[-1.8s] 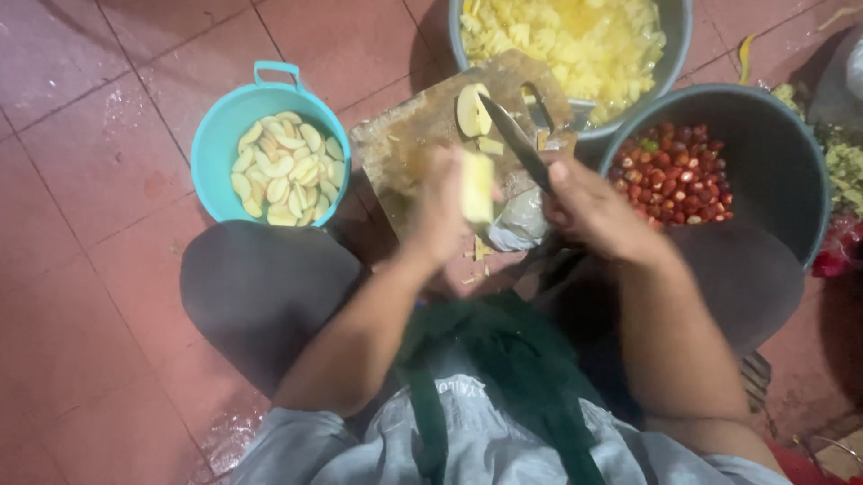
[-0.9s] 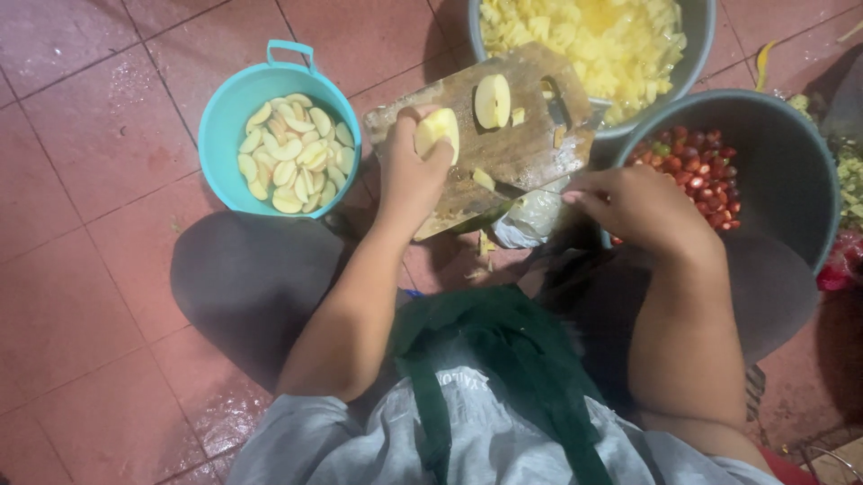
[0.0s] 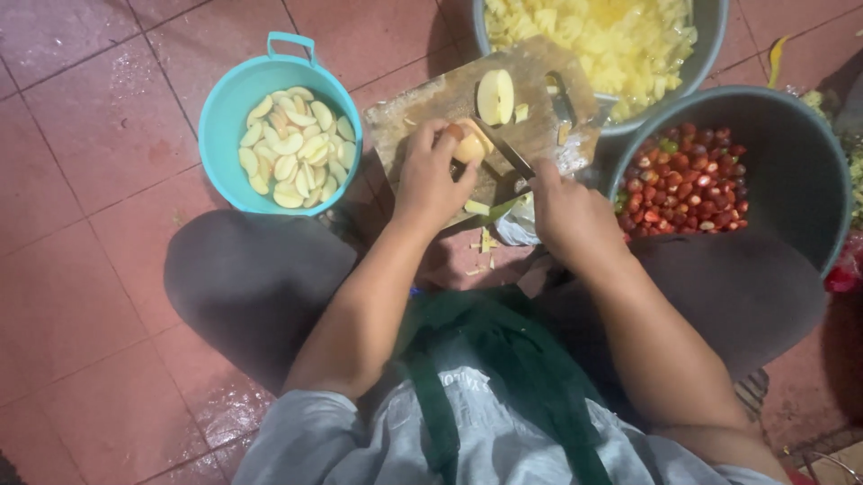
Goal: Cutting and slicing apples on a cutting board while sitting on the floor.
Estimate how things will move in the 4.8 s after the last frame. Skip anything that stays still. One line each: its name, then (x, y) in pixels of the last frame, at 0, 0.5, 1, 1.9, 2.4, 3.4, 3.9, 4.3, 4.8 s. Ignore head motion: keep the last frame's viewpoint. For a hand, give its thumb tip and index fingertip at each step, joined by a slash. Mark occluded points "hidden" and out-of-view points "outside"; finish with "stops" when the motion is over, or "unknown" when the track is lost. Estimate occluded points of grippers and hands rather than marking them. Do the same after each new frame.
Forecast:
red-handled kitchen knife: (514, 159) (513, 157) (517, 164) (509, 161) (503, 170) (502, 173) (506, 170) (505, 166) (501, 164)
left hand: (474, 166)/(461, 134) (476, 167)/(466, 131) (475, 167)/(468, 136) (475, 168)/(471, 138) (474, 168)/(468, 140) (473, 166)/(466, 134) (467, 140)/(447, 129) stops
right hand: (536, 187)/(540, 167) (535, 177)/(542, 174) (536, 189)/(541, 184) (538, 187)/(541, 183) (527, 191)/(525, 181) (525, 191)/(529, 188) (523, 194)/(531, 190) (523, 192)/(532, 191) (517, 194)/(525, 188)

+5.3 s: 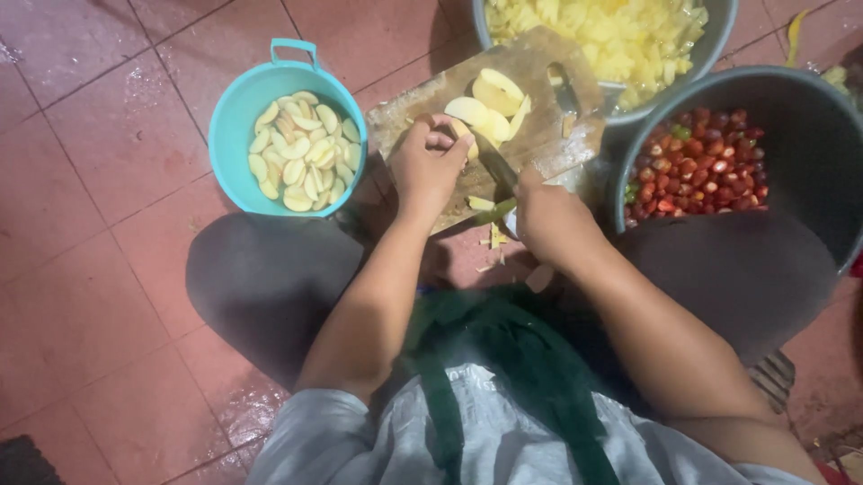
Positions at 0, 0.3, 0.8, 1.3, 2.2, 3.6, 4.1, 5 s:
red-handled kitchen knife: (502, 168) (498, 163) (482, 168) (534, 169) (596, 133) (580, 129) (580, 134) (562, 106)
apple quarter: (465, 132) (464, 130) (464, 130) (477, 127) (496, 131) (475, 144) (337, 111) hidden
apple quarter: (499, 92) (499, 92) (499, 92) (499, 92) (499, 92) (499, 92) (499, 92) (511, 136)
left hand: (469, 139)/(450, 123) (468, 141)/(450, 124) (468, 139)/(449, 124) (475, 139)/(453, 115) (495, 155)/(497, 120) (491, 151)/(467, 118) (371, 128)/(339, 95) (531, 154)/(518, 96)
right hand: (519, 192)/(524, 189) (516, 191)/(525, 187) (499, 180)/(502, 174) (561, 194)/(565, 193) (609, 157)/(620, 150) (588, 159)/(605, 151) (589, 164)/(607, 158) (536, 138)/(533, 125)

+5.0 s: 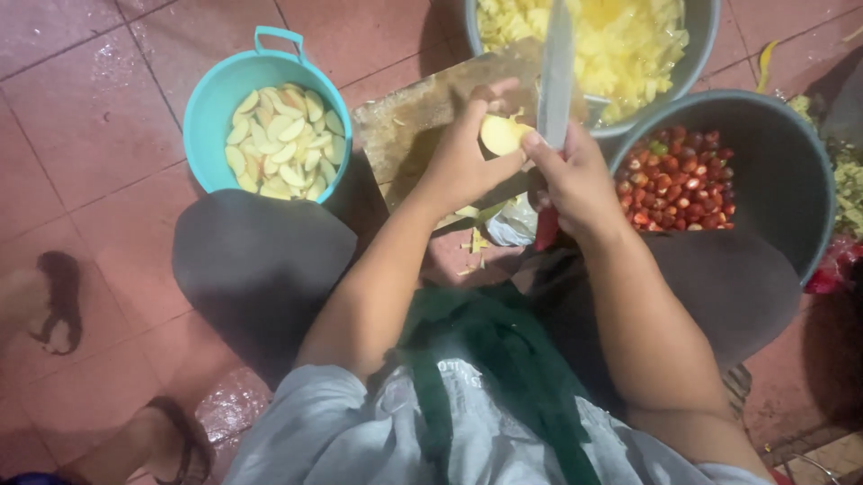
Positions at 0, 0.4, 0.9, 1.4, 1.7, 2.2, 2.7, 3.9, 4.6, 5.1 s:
red-handled kitchen knife: (553, 108) (529, 161) (457, 182) (457, 171) (468, 185) (463, 187) (457, 172) (531, 169) (507, 159) (494, 159)
apple quarter: (503, 135) (470, 125) (447, 135) (455, 141) (438, 135) (446, 138) (465, 147) stops
left hand: (521, 154)/(511, 96) (445, 101)/(454, 107) (416, 90)/(446, 112) (436, 110)/(462, 132) (409, 96)/(432, 110) (423, 99)/(443, 116) (446, 117)/(460, 129) (460, 153)/(437, 118) (469, 164)/(451, 135) (470, 162)/(451, 137)
right hand: (528, 138)/(524, 126) (520, 168)/(520, 114) (480, 197)/(470, 150) (486, 195)/(483, 145) (493, 204)/(488, 146) (488, 206)/(476, 152) (491, 196)/(486, 139) (531, 199)/(540, 191) (523, 196)/(523, 154) (520, 207)/(516, 152)

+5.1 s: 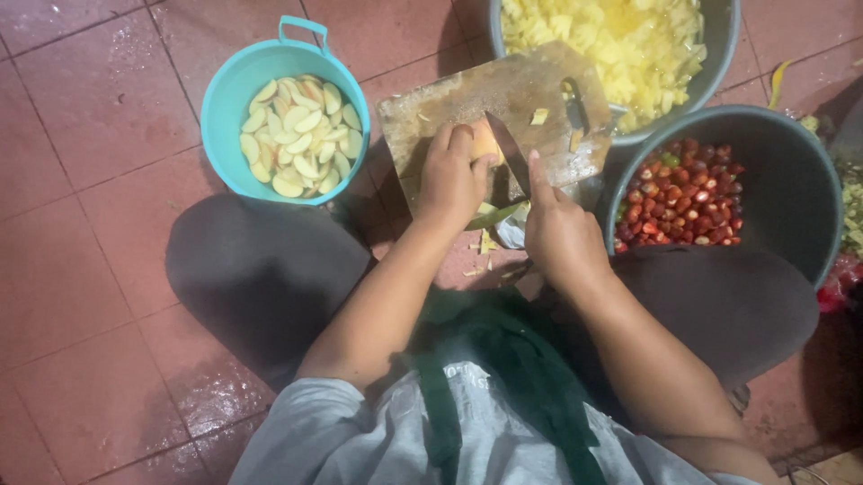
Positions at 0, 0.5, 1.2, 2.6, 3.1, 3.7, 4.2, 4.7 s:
red-handled kitchen knife: (515, 159) (548, 137) (530, 152) (521, 153) (526, 157) (508, 150) (522, 153) (509, 152)
apple quarter: (483, 141) (500, 142) (502, 145) (488, 130) (489, 125) (483, 126) stops
left hand: (489, 161)/(472, 134) (503, 160)/(478, 120) (502, 152)/(496, 121) (494, 137)/(477, 122) (495, 135)/(475, 116) (492, 137)/(473, 119) stops
right hand: (538, 209)/(538, 153) (566, 190)/(566, 138) (541, 204)/(545, 148) (538, 203)/(541, 150) (542, 208)/(543, 156) (531, 208)/(529, 149) (542, 205)/(543, 153) (533, 213)/(533, 152)

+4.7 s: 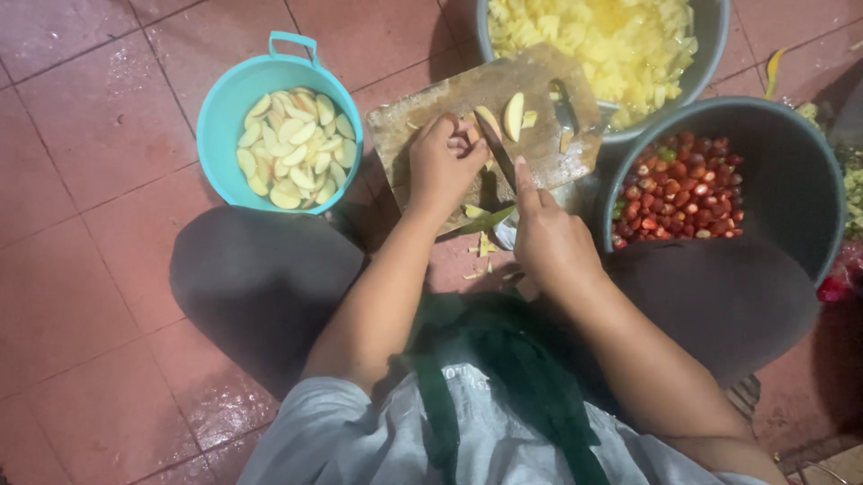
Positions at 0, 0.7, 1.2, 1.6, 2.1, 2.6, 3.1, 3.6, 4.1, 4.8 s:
red-handled kitchen knife: (503, 159) (492, 153) (523, 188) (614, 139) (599, 138) (584, 120) (561, 184) (489, 194) (516, 147) (503, 116)
apple quarter: (475, 132) (484, 129) (489, 135) (516, 123) (519, 121) (527, 125) (315, 72) hidden hidden hidden
left hand: (483, 143)/(466, 131) (486, 144)/(467, 132) (487, 143)/(472, 131) (534, 142)/(502, 86) (515, 139)/(510, 110) (517, 135)/(518, 117) (327, 83)/(306, 77) (344, 75)/(318, 62) (304, 114)/(278, 93) (305, 112)/(292, 95)
right hand: (529, 218)/(527, 159) (512, 218)/(512, 147) (550, 221)/(542, 178) (626, 202)/(620, 147) (610, 187)/(609, 132) (586, 168)/(597, 125) (598, 202)/(581, 183) (549, 193)/(523, 183) (569, 152)/(553, 140) (527, 144)/(532, 116)

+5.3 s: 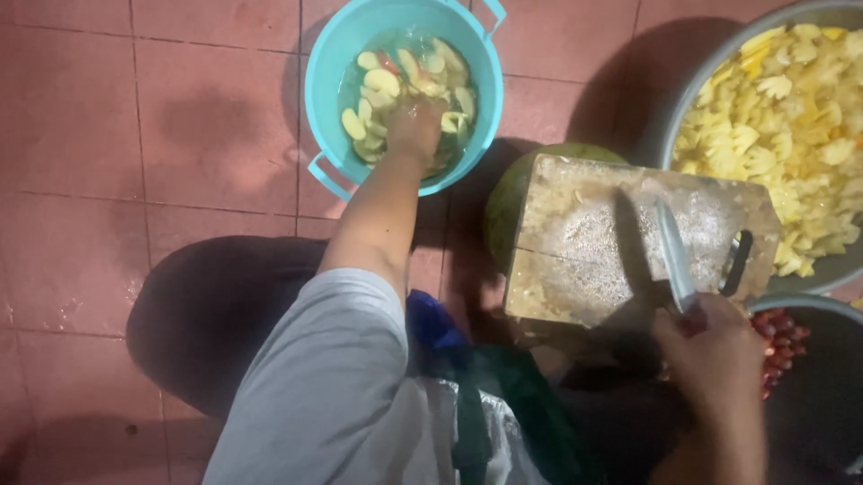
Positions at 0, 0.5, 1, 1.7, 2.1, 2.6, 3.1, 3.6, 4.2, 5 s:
red-handled kitchen knife: (678, 269) (750, 324) (788, 337) (803, 320) (803, 320) (803, 320) (795, 333) (726, 286) (693, 304) (686, 302)
whole red apple: hidden hidden hidden hidden hidden hidden (767, 360) (695, 312) (711, 302) (710, 300)
left hand: (441, 143)/(443, 113) (438, 74)/(439, 50) (801, 285)/(831, 255) (840, 395)/outside (823, 401)/(856, 376) (855, 422)/outside (793, 370)/(775, 320) (702, 342)/(706, 271) (709, 319)/(691, 269) (713, 317)/(698, 270)
right hand: (657, 316)/(681, 308) (735, 359)/(749, 325) (844, 391)/outside (817, 368)/(813, 363) unknown

